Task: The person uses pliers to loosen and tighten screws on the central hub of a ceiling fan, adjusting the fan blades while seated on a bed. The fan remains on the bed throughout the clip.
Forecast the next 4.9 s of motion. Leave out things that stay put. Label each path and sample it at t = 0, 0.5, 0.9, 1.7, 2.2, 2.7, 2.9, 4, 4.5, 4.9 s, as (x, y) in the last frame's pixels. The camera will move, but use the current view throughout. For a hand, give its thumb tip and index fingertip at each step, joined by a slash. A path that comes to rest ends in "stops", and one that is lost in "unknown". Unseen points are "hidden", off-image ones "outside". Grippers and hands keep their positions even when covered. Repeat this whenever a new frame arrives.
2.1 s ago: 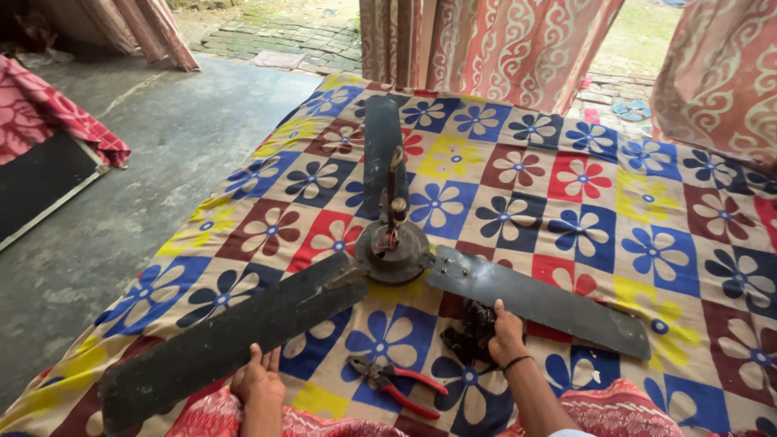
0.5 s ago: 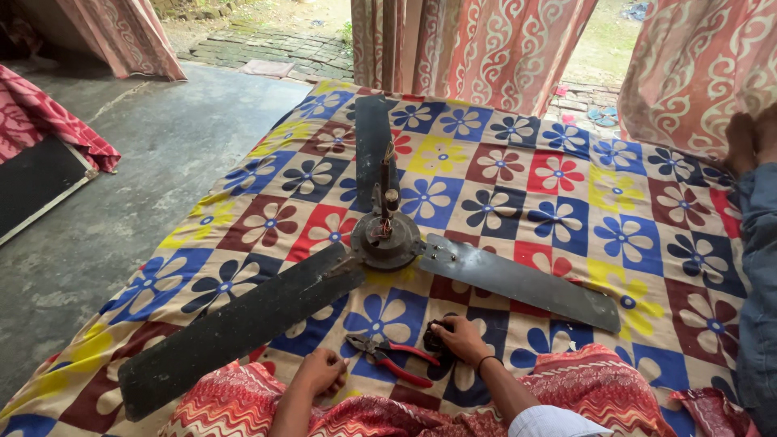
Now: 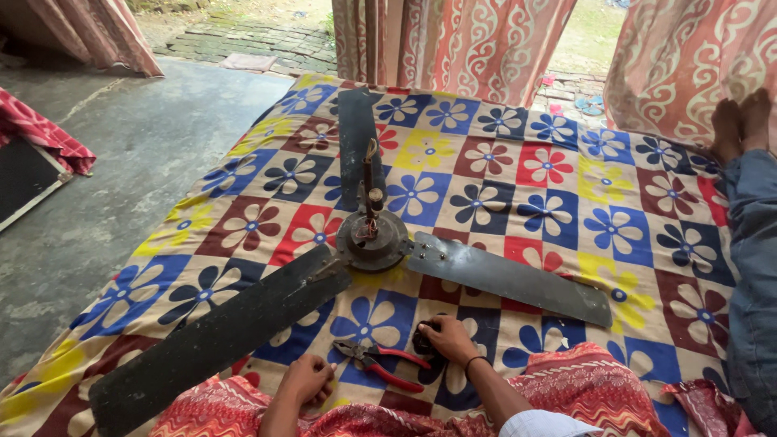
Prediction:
left hand: (334, 364)/(329, 379) (336, 365)/(331, 379) (335, 365)/(331, 380) (340, 363)/(332, 376) (348, 356)/(343, 367) (261, 326)/(276, 328) (260, 328)/(276, 329) (257, 339)/(269, 340) stops
right hand: (421, 326)/(428, 328) (419, 326)/(426, 328) (418, 327)/(425, 328) (420, 325)/(427, 324) (419, 328)/(425, 326) (502, 281)/(493, 288) (498, 286)/(498, 295) (502, 305)/(504, 314) stops

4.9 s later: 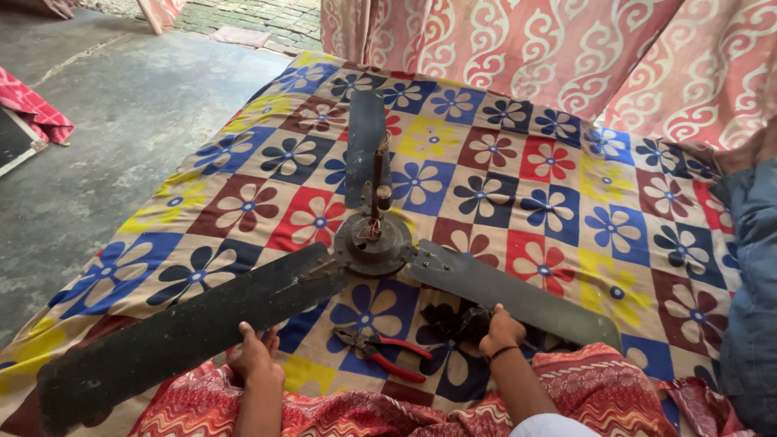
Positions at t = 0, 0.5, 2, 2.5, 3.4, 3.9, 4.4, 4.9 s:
red-handled pliers: (376, 348) (376, 348) (461, 226) (465, 216) (460, 219) (451, 218) stops
left hand: (245, 322)/(262, 328) (260, 316)/(283, 321) (430, 261)/(430, 255) (435, 267)/(436, 260) (439, 275)/(437, 267) stops
right hand: (501, 304)/(503, 309) (445, 296)/(442, 297) (481, 244)/(490, 238) (483, 220)/(472, 201) (475, 225)/(460, 207) (463, 228)/(444, 211) stops

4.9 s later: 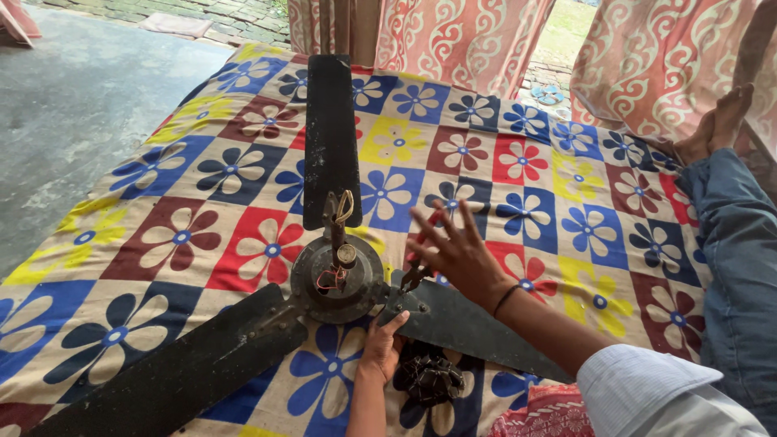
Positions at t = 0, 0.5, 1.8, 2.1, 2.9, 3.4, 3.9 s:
red-handled pliers: (416, 261) (463, 291) (464, 290) (454, 282) (448, 287) (447, 296) (447, 294)
left hand: (407, 314)/(403, 302) (406, 313)/(406, 301) (370, 321)/(384, 319) (369, 309)/(374, 304) (397, 316)/(395, 307) stops
right hand: (435, 255)/(411, 239) (458, 303)/(450, 304) (458, 303)/(457, 303) (453, 311)/(464, 282) (466, 316)/(463, 276) (471, 321)/(457, 281) (471, 322)/(457, 281)

